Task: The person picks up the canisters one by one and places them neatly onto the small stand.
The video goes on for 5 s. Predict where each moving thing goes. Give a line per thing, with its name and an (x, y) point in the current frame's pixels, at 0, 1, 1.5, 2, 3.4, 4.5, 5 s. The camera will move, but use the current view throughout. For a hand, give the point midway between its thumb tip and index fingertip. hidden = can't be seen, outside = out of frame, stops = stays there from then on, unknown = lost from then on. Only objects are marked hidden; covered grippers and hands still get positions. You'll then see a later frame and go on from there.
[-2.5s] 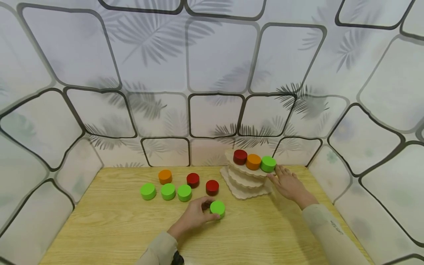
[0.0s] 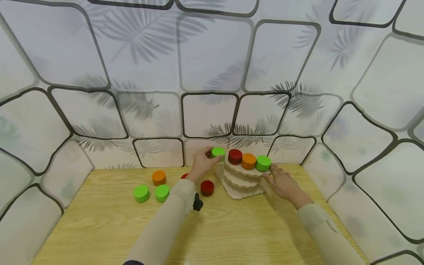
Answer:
left hand: (219, 151) (223, 148) (225, 147) (226, 146) (211, 161) (206, 183) (206, 184)

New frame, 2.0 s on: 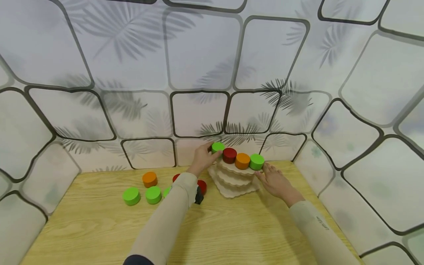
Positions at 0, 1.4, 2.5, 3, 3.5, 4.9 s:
red canister: (201, 187) (201, 187) (199, 187) (199, 188) (200, 187) (215, 186)
left hand: (218, 145) (203, 161) (199, 183) (199, 184) (198, 183) (216, 185)

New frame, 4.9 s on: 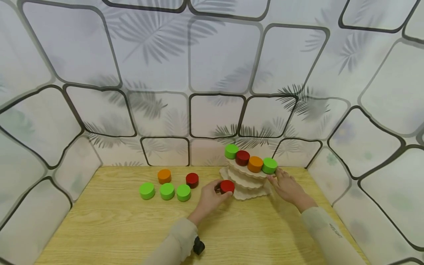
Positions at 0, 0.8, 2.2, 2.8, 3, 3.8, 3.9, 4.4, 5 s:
red canister: (227, 187) (243, 186) (249, 182) (252, 181) stops
left hand: (228, 186) (245, 185) (250, 180) (251, 180) (252, 180) (254, 181) (254, 182) (252, 181) (226, 182)

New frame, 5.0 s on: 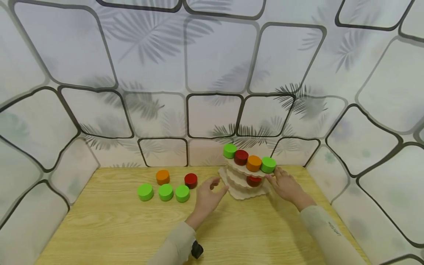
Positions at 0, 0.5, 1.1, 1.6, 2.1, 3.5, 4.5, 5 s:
green canister: (182, 193) (182, 193) (182, 193) (182, 192) (183, 192) (208, 185) (235, 179) (237, 178)
left hand: (224, 182) (194, 184) (182, 191) (181, 191) (182, 192) (209, 184) (236, 178) (238, 177)

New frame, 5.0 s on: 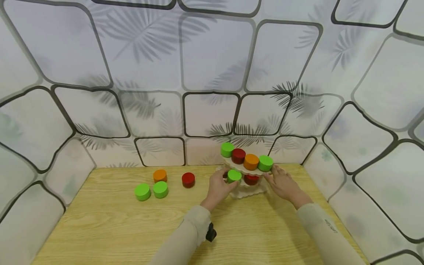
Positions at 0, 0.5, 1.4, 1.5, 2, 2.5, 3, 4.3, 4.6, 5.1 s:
left hand: (236, 176) (237, 175) (238, 174) (238, 173) (238, 173) (238, 174) (232, 173) (188, 178) stops

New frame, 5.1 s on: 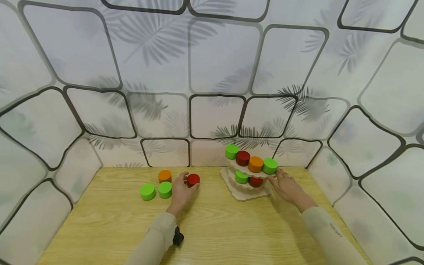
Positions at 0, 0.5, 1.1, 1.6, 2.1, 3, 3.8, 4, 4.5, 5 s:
red canister: (193, 180) (193, 180) (195, 180) (203, 178) (212, 175) (223, 172) (228, 170) stops
left hand: (194, 178) (194, 178) (196, 179) (203, 178) (213, 174) (224, 170) (230, 169) (230, 168) stops

